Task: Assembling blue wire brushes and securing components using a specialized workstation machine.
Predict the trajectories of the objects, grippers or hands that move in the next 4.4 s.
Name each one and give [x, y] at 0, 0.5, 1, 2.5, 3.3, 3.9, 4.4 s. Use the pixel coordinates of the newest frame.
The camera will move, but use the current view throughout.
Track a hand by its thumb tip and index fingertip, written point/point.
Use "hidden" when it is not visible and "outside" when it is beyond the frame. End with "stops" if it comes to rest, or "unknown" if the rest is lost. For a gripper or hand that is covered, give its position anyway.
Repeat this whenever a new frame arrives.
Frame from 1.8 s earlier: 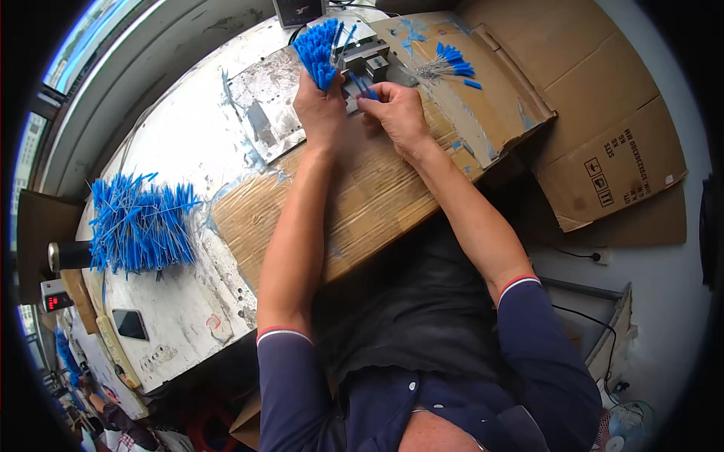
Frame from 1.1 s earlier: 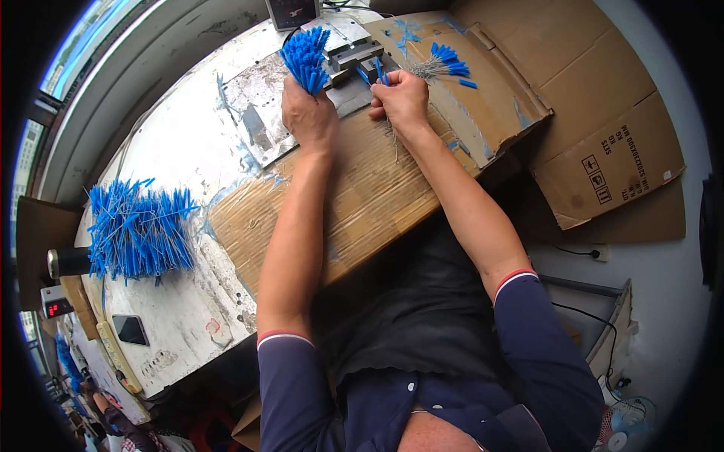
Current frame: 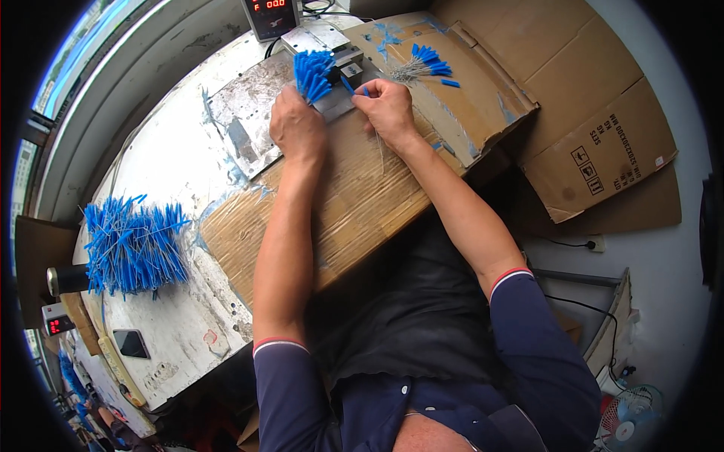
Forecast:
large bundle of blue wire brushes: [312, 77] [304, 75] [322, 76] [280, 73] [296, 73] [328, 81] [301, 75]
a few blue wire brushes: [359, 90] [351, 83] [369, 99] [345, 98] [347, 84] [361, 107] [346, 88]
left hand: [301, 100]/[300, 99] [297, 99]/[293, 95] [314, 97]/[306, 94] [294, 94]/[284, 91] [299, 91]/[292, 90] [311, 102]/[310, 96] [297, 100]/[296, 99]
right hand: [355, 96]/[356, 96] [350, 87]/[351, 93] [371, 84]/[381, 72] [356, 106]/[364, 109] [353, 92]/[358, 96] [377, 124]/[386, 123] [361, 106]/[363, 105]

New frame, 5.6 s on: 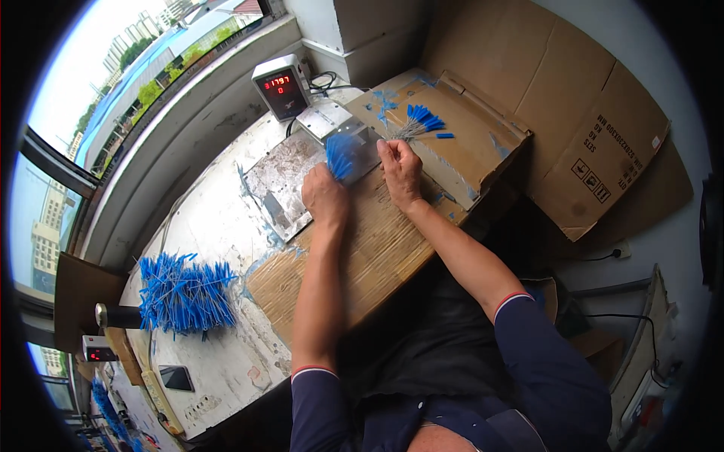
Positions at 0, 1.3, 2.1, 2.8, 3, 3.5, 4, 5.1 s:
large bundle of blue wire brushes: [339, 156] [319, 164] [337, 154] [315, 167] [309, 169] [311, 168] [320, 161] [293, 170]
small bundle of blue wire brushes: [417, 121] [401, 115] [427, 112] [401, 136] [388, 141] [379, 153] [376, 157] [368, 145]
left hand: [327, 177]/[328, 174] [334, 162]/[333, 167] [345, 159]/[333, 155] [329, 162]/[330, 169] [327, 165]/[328, 170] [330, 165]/[332, 167] [344, 163]/[338, 159] [308, 164]/[305, 165]
right hand: [380, 143]/[382, 150] [380, 120]/[410, 123] [432, 121]/[436, 111] [389, 148]/[389, 146] [380, 155]/[383, 148] [365, 174]/[369, 166] [365, 177]/[366, 173] [356, 162]/[362, 159]

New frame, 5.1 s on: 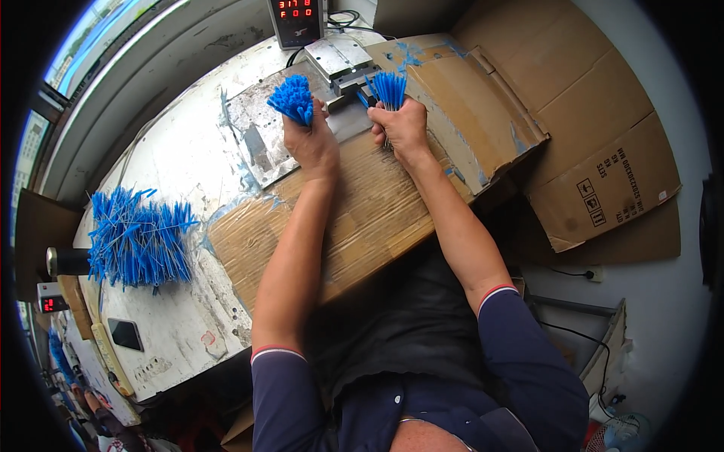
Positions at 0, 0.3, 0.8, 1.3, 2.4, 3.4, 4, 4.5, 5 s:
large bundle of blue wire brushes: [294, 102] [318, 99] [342, 101] [331, 100] [340, 102] [316, 95] [334, 99] [344, 102] [327, 96]
left hand: [314, 99]/[310, 99] [322, 105]/[314, 97] [329, 117]/[329, 110] [324, 117]/[322, 112] [331, 118]/[328, 111] [321, 103]/[313, 100] [329, 110]/[323, 107] [329, 116]/[329, 112] [324, 110]/[321, 106]
right hand: [370, 110]/[377, 108] [373, 107]/[378, 108] [380, 111]/[382, 107] [379, 116]/[384, 115] [385, 102]/[386, 104] [371, 102]/[374, 105] [376, 91]/[376, 94] [378, 110]/[376, 110] [377, 115]/[379, 113]

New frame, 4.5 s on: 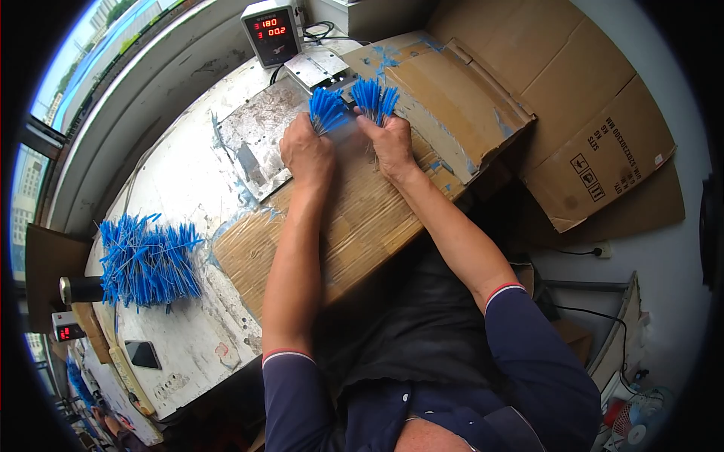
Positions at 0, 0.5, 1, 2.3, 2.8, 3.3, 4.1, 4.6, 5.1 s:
large bundle of blue wire brushes: [326, 112] [310, 108] [304, 106] [317, 108] [274, 113] [282, 108] [280, 110] [320, 105] [329, 105]
small bundle of blue wire brushes: [376, 104] [373, 106] [369, 95] [372, 105] [376, 103] [352, 110] [366, 97] [375, 100] [382, 100]
left hand: [314, 126]/[314, 123] [308, 122]/[304, 118] [303, 119]/[301, 118] [310, 123]/[308, 117] [299, 112]/[295, 109] [308, 110]/[307, 109] [295, 113]/[286, 111] [312, 125]/[307, 118] [311, 127]/[310, 122]
right hand: [358, 114]/[357, 115] [359, 119]/[360, 118] [349, 116]/[355, 114] [356, 114]/[359, 114] [362, 108]/[358, 111] [342, 131]/[347, 123] [355, 116]/[361, 110] [362, 112]/[364, 110] [365, 124]/[369, 120]

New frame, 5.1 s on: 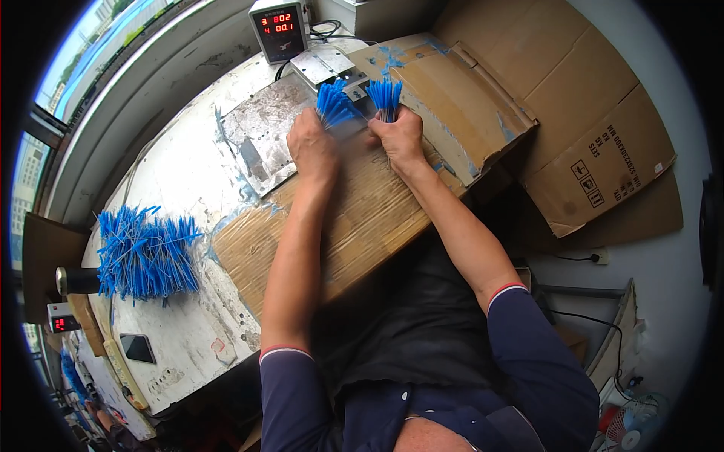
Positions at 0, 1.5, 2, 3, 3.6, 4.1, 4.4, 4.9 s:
large bundle of blue wire brushes: [333, 104] [336, 108] [311, 104] [297, 102] [278, 109] [324, 103] [325, 105] [302, 104]
small bundle of blue wire brushes: [386, 101] [381, 104] [352, 111] [360, 109] [372, 94] [377, 97] [380, 100] [376, 102]
left hand: [314, 125]/[313, 120] [317, 125]/[317, 119] [326, 111]/[319, 107] [323, 109]/[324, 109] [299, 108]/[296, 108] [318, 123]/[311, 116] [317, 125]/[313, 118] [304, 124]/[303, 119]
right hand: [367, 123]/[371, 120] [364, 113]/[369, 116] [346, 128]/[345, 130] [349, 129]/[353, 124] [356, 119]/[363, 104] [365, 110]/[368, 112] [365, 111]/[369, 110] [362, 117]/[369, 116]

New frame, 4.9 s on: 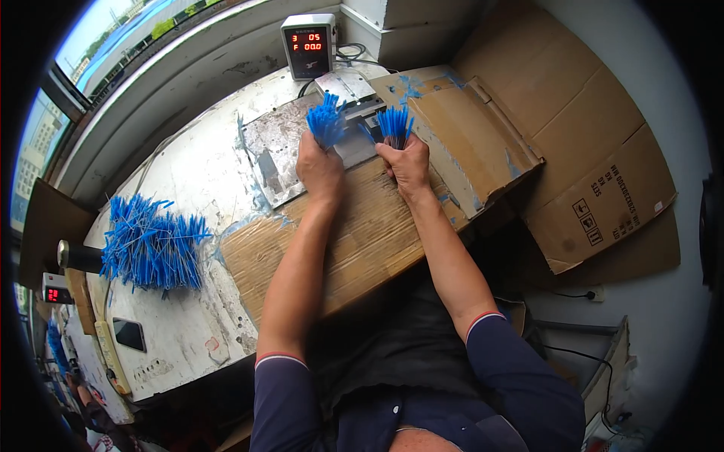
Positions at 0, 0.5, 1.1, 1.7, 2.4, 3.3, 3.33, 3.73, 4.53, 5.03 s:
large bundle of blue wire brushes: [325, 122] [330, 121] [350, 125] [327, 120] [328, 122] [315, 122] [317, 122] [347, 123] [332, 121] [328, 120]
small bundle of blue wire brushes: [395, 129] [393, 124] [394, 125] [381, 129] [374, 136] [388, 123] [389, 124] [392, 125] [384, 125] [384, 120]
left hand: [324, 142]/[324, 136] [326, 134]/[322, 123] [333, 145]/[334, 137] [333, 132]/[328, 128] [340, 130]/[337, 128] [326, 129]/[319, 124] [326, 129]/[318, 124] [331, 142]/[331, 134] [325, 142]/[323, 137] [322, 137]/[320, 132]
right hand: [380, 142]/[387, 141] [377, 137]/[386, 139] [380, 138]/[383, 138] [373, 146]/[376, 147] [365, 152]/[368, 149] [379, 133]/[385, 138] [378, 133]/[384, 140] [380, 134]/[383, 138] [373, 140]/[378, 142] [372, 132]/[378, 139]

